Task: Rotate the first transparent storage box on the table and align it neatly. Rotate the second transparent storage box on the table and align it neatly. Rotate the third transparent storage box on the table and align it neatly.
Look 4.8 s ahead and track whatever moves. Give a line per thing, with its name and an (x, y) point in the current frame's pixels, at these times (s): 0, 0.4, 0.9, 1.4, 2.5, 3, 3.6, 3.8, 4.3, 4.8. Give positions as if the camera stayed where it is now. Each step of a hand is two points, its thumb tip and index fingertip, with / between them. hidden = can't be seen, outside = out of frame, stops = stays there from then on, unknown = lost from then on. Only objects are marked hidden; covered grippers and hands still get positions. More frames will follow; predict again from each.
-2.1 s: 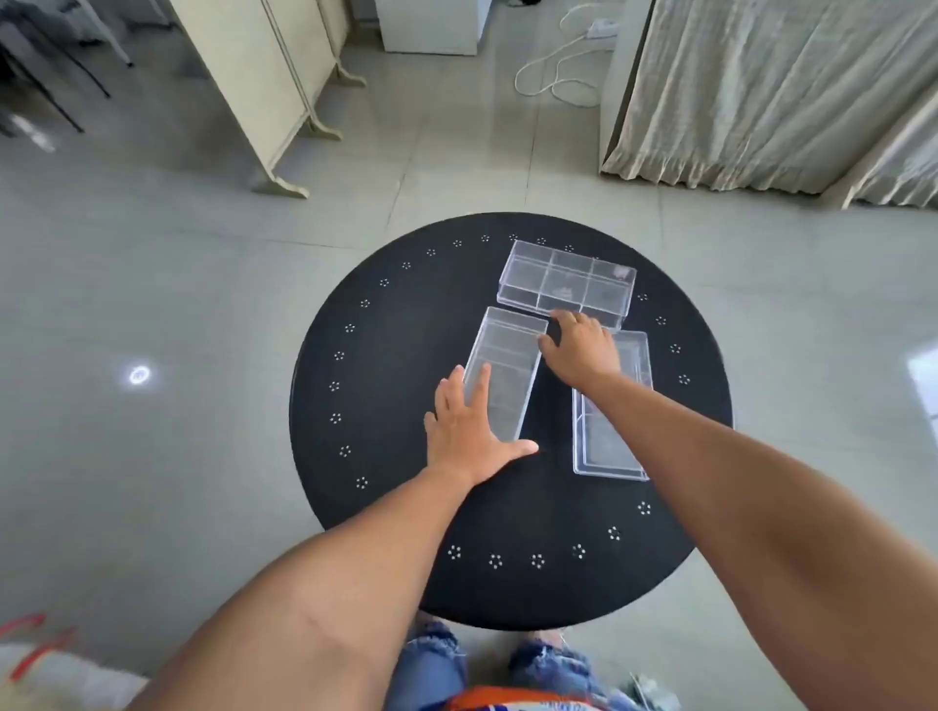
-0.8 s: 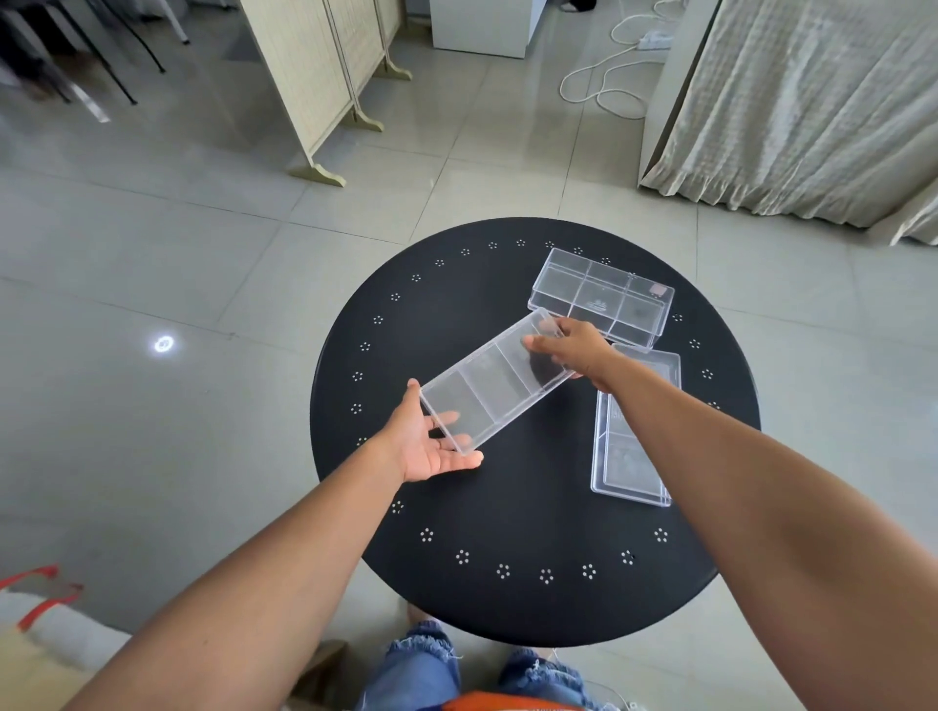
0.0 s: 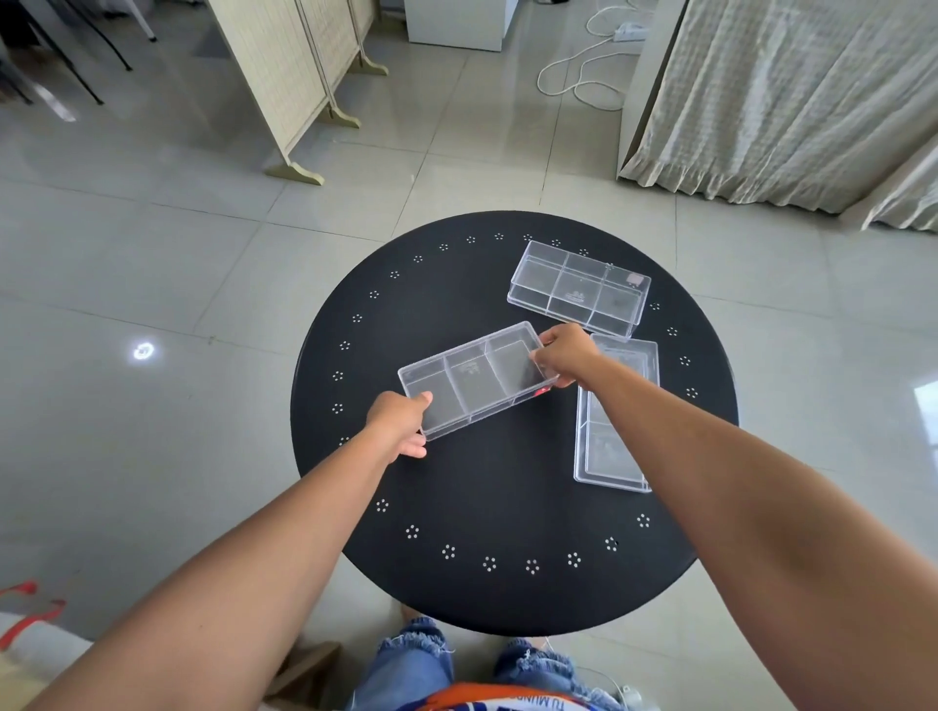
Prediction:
clear plastic storage box: (616, 415) (616, 415) (616, 415) (623, 412) (673, 379) (656, 394) stops
clear plastic storage box: (579, 290) (579, 290) (579, 290) (579, 290) (579, 290) (579, 290) (579, 290) (579, 290) (579, 288) (581, 266)
left hand: (429, 394)/(420, 413) (417, 379)/(415, 382) (462, 343)/(452, 310) (622, 354)/(615, 326) (641, 352)/(617, 350) (616, 378)/(590, 373) (599, 311)/(583, 272) (562, 270)/(554, 237) (534, 299)/(517, 256) (517, 282)/(525, 230)
right hand: (536, 358)/(534, 359) (534, 377)/(545, 377) (581, 369)/(592, 361) (570, 467)/(655, 439) (757, 393)/(732, 415) (736, 402)/(741, 425) (725, 365)/(733, 352) (666, 335)/(702, 299) (608, 335)/(643, 268) (626, 270)/(624, 270)

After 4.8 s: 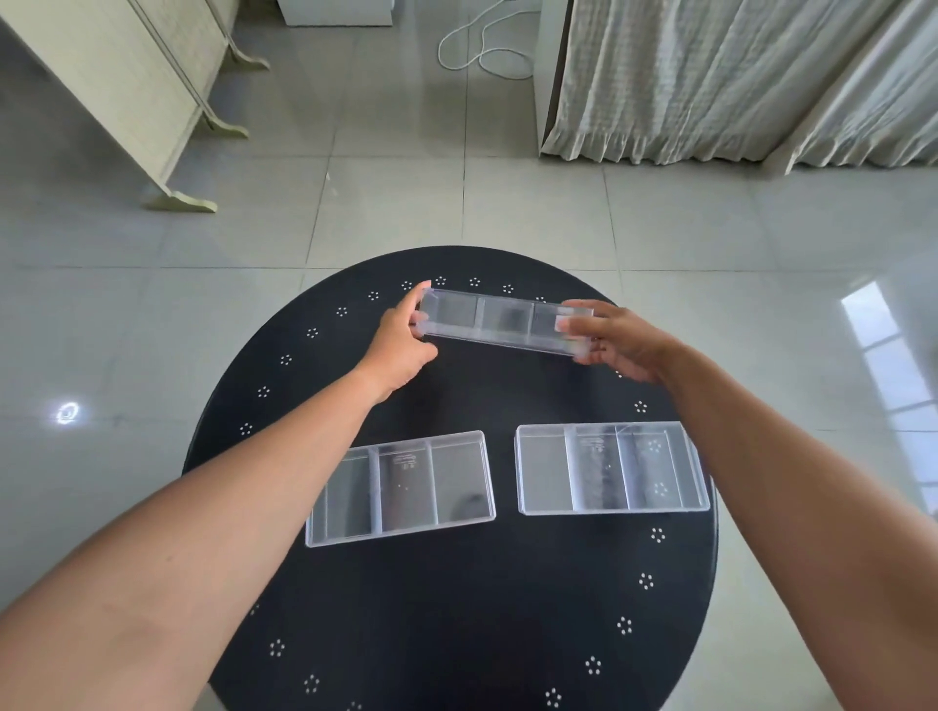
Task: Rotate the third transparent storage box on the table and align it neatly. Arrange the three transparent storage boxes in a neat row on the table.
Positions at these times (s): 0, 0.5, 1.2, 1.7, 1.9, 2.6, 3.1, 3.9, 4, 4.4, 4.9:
clear plastic storage box: (403, 488) (403, 488) (403, 488) (403, 488) (403, 488) (401, 494) (377, 527) (303, 607) stops
left hand: (432, 354)/(430, 286) (448, 328)/(441, 330) (435, 348)/(430, 329) (353, 404)/(365, 379) (318, 465)/(314, 432) (323, 534)/(314, 512) (291, 577)/(300, 539) (218, 659)/(212, 596) (216, 647)/(194, 589) (293, 542)/(302, 499) (528, 485)/(503, 442)
right hand: (556, 331)/(555, 315) (556, 327)/(558, 334) (573, 337)/(570, 353) (567, 388)/(553, 363) (520, 432)/(510, 409) (471, 498)/(479, 480) (451, 539)/(453, 512) (375, 626)/(391, 543) (373, 620)/(401, 538) (487, 516)/(491, 482) (703, 486)/(724, 453)

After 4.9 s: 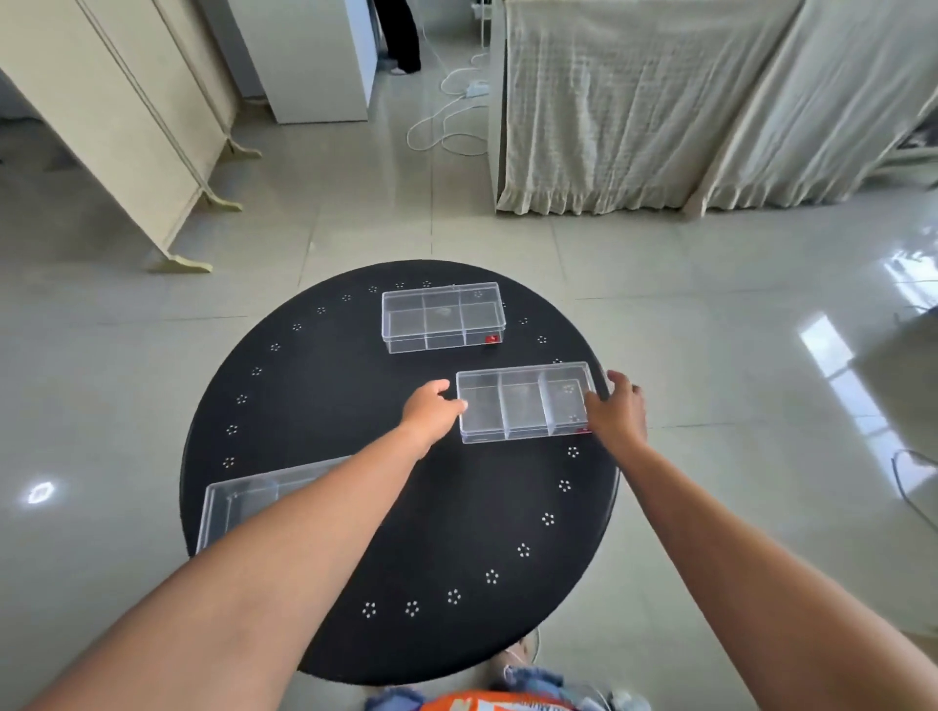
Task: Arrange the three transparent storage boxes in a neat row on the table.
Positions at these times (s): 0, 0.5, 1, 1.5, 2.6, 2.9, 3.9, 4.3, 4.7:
clear plastic storage box: (526, 402) (521, 399) (424, 395) (332, 405) (285, 415) stops
clear plastic storage box: (443, 317) (443, 317) (443, 317) (443, 317) (443, 317) (443, 317) (342, 326) (302, 334) (299, 337)
left hand: (463, 406)/(447, 385) (460, 411)/(457, 384) (361, 409)/(360, 384) (266, 423)/(265, 397) (302, 346)/(301, 324) (383, 327)/(367, 308) (288, 348)/(279, 322) (246, 361)/(237, 335) (243, 365)/(234, 337)
right hand: (592, 396)/(610, 377) (587, 410)/(572, 395) (482, 403)/(476, 384) (388, 408)/(390, 390) (470, 332)/(475, 321) (496, 327)/(527, 316) (404, 331)/(386, 321) (360, 336)/(353, 324) (358, 339)/(362, 326)

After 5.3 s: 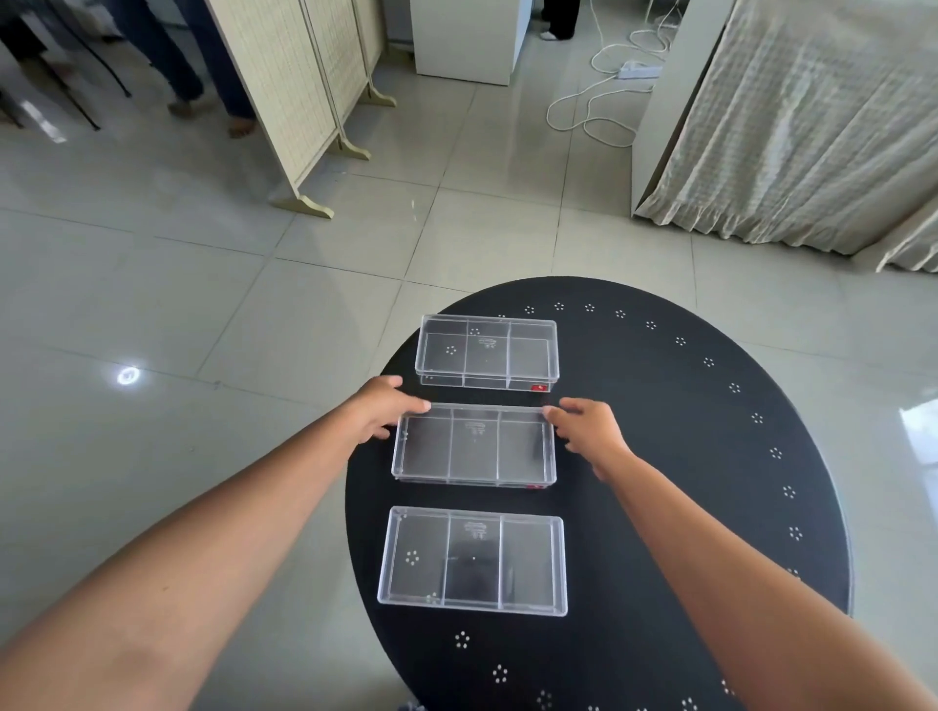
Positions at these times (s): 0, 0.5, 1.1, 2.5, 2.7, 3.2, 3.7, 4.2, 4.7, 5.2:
clear plastic storage box: (473, 560) (473, 560) (473, 560) (474, 559) (473, 559) (476, 528) (478, 509) (479, 510) (487, 515) (487, 515)
clear plastic storage box: (475, 446) (481, 439) (483, 427) stops
left hand: (427, 408)/(398, 381) (420, 421)/(417, 410) (425, 407)/(416, 394) (411, 506)/(391, 481) (403, 533)/(390, 513) (410, 503)/(401, 495) (413, 483)/(403, 477) (414, 480)/(401, 476) (448, 469)/(463, 455) (650, 519)/(639, 480)
right hand: (542, 408)/(562, 405) (558, 436)/(558, 456) (561, 418)/(555, 442) (540, 520)/(547, 527) (539, 546)/(539, 543) (539, 515)/(540, 518) (539, 491)/(543, 494) (540, 489)/(545, 499) (646, 505)/(624, 504) (702, 527)/(708, 494)

